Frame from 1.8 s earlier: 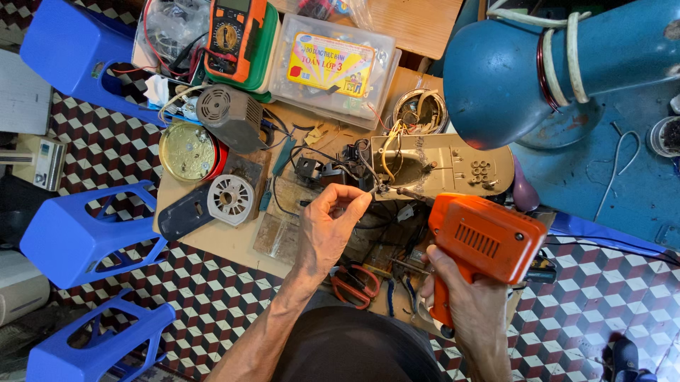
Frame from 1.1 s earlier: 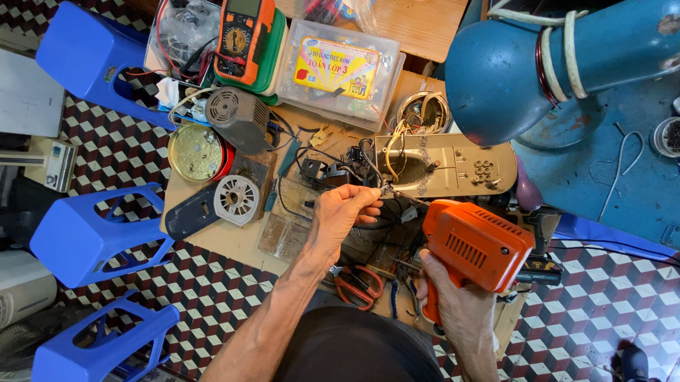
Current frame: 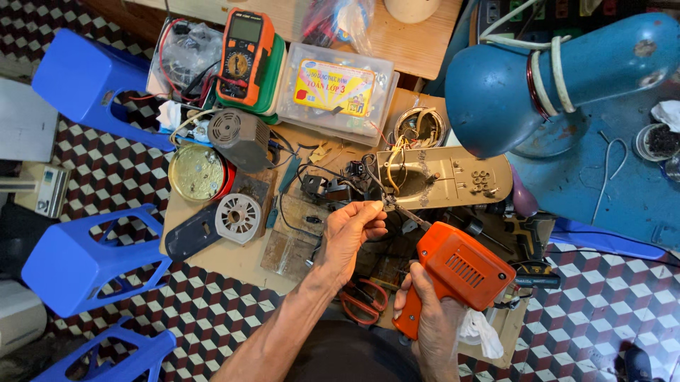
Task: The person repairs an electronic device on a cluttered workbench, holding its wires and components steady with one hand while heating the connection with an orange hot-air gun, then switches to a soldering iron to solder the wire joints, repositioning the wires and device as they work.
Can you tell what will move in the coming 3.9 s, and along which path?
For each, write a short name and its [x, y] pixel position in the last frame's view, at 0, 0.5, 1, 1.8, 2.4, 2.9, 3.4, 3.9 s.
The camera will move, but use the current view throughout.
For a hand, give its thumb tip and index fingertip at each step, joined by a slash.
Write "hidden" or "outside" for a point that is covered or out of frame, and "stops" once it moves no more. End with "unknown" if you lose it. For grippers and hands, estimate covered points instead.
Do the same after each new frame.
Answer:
orange soldering gun: [460, 270] [446, 281] [447, 280] [447, 280] [460, 281] [452, 284] [427, 286] [420, 285]
right hand: [416, 268]/[416, 264] [405, 273]/[407, 267] [403, 273]/[403, 273] [401, 273]/[401, 273] [413, 278]/[421, 272] [405, 281]/[411, 275] [397, 279]/[412, 261] [390, 289]/[407, 271]

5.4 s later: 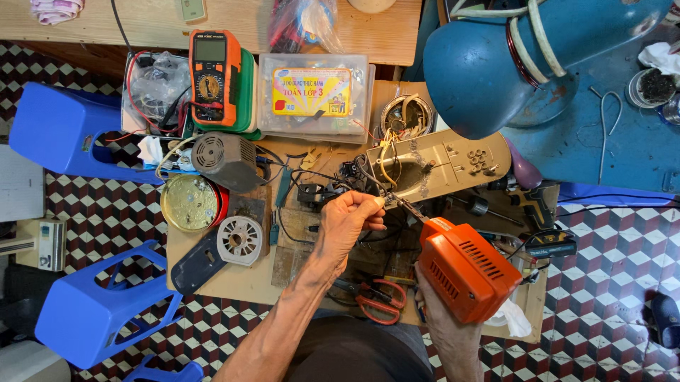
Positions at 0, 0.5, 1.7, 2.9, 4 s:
right hand: [419, 279]/[439, 254] [424, 282]/[426, 265] [419, 275]/[419, 269] [420, 273]/[422, 265] [417, 267]/[424, 256]

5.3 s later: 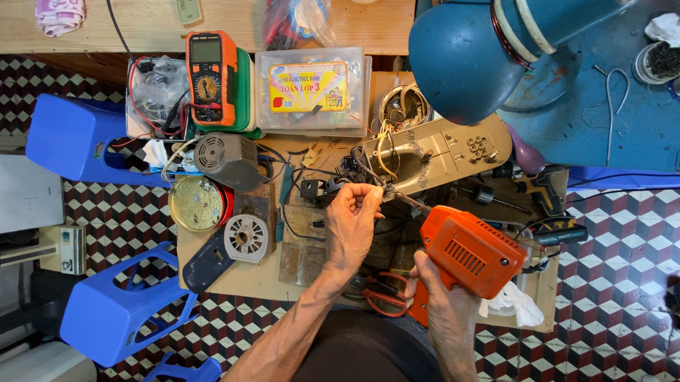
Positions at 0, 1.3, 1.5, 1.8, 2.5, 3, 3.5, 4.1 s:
orange soldering gun: [466, 255] [463, 256] [464, 256] [465, 256] [466, 244] [481, 232] [484, 233] [492, 234]
thin solder wire: [384, 190] [383, 190] [383, 190] [383, 190] [381, 191] [378, 191] [367, 185] [372, 192]
left hand: [378, 191]/[377, 194] [377, 193]/[375, 197] [378, 194]/[376, 197] [377, 193]/[375, 196] [376, 192]/[373, 196] [371, 194]/[371, 198] [359, 190]/[361, 190] [364, 198]/[365, 199]
right hand: [422, 258]/[429, 248] [418, 258]/[425, 251] [418, 260]/[426, 249] [420, 259]/[427, 248] [419, 252]/[422, 250] [434, 246]/[437, 250] [439, 249]/[441, 247] [447, 248]/[448, 250]

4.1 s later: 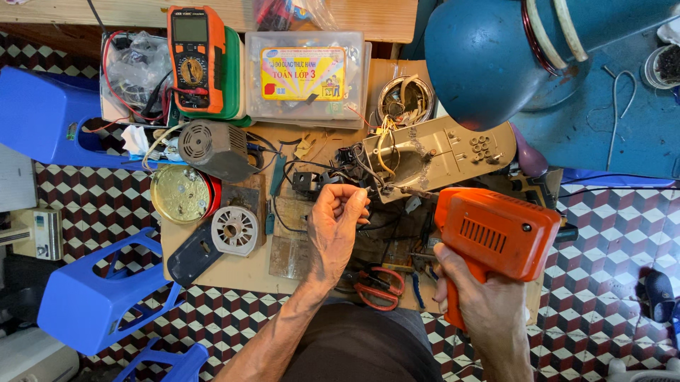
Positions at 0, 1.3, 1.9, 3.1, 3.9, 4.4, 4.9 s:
orange soldering gun: [489, 237] [485, 232] [480, 230] stops

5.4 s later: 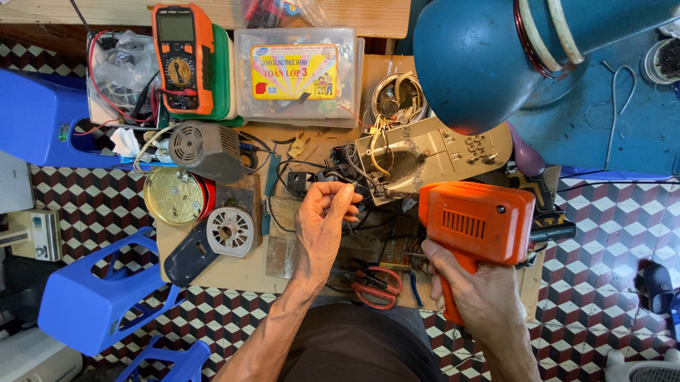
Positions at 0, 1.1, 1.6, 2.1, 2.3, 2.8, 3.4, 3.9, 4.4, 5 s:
orange soldering gun: [470, 226] [482, 231] [482, 230] [479, 230] [484, 232] [487, 236] [548, 276] [554, 258] [505, 184] [479, 180]
thin solder wire: [355, 184] [353, 185] [354, 185] [353, 184] [355, 184] [373, 195] [304, 92] hidden hidden hidden
left hand: [346, 192]/[348, 193] [343, 193]/[347, 194] [345, 192]/[348, 193] [345, 192]/[348, 194] [346, 192]/[349, 193] [364, 204]/[363, 205] [303, 69]/[306, 72] [311, 110]/[308, 123] [387, 200]/[367, 187] [351, 189]/[359, 186]
right hand: [432, 247]/[431, 248] [439, 249]/[438, 246] [438, 250]/[438, 252] [436, 248]/[436, 251] [441, 249]/[440, 251] [436, 247]/[437, 235] [490, 266]/[490, 259] [490, 268]/[494, 266] [470, 217]/[470, 213] [452, 213]/[454, 217]

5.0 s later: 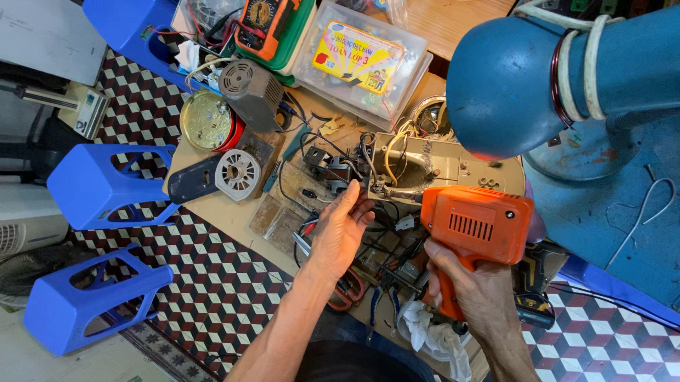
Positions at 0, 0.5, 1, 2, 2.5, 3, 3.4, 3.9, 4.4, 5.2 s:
orange soldering gun: [472, 228] [465, 239] [461, 267] [461, 258] [462, 260] [460, 261] [461, 260] [467, 261] [466, 253] [466, 260]
left hand: [352, 184]/[362, 185] [344, 170]/[334, 185] [365, 152]/[353, 164] [365, 159]/[359, 172] [365, 160]/[359, 173] [366, 161]/[361, 173] [367, 161]/[363, 173] [366, 162]/[362, 173] [364, 162]/[358, 174] [362, 161]/[357, 172]
right hand: [432, 247]/[432, 253] [421, 252]/[424, 256] [412, 269]/[411, 266] [408, 264]/[417, 257] [409, 269]/[417, 260] [408, 267]/[415, 260] [408, 266]/[417, 259] [415, 265]/[423, 258] stops

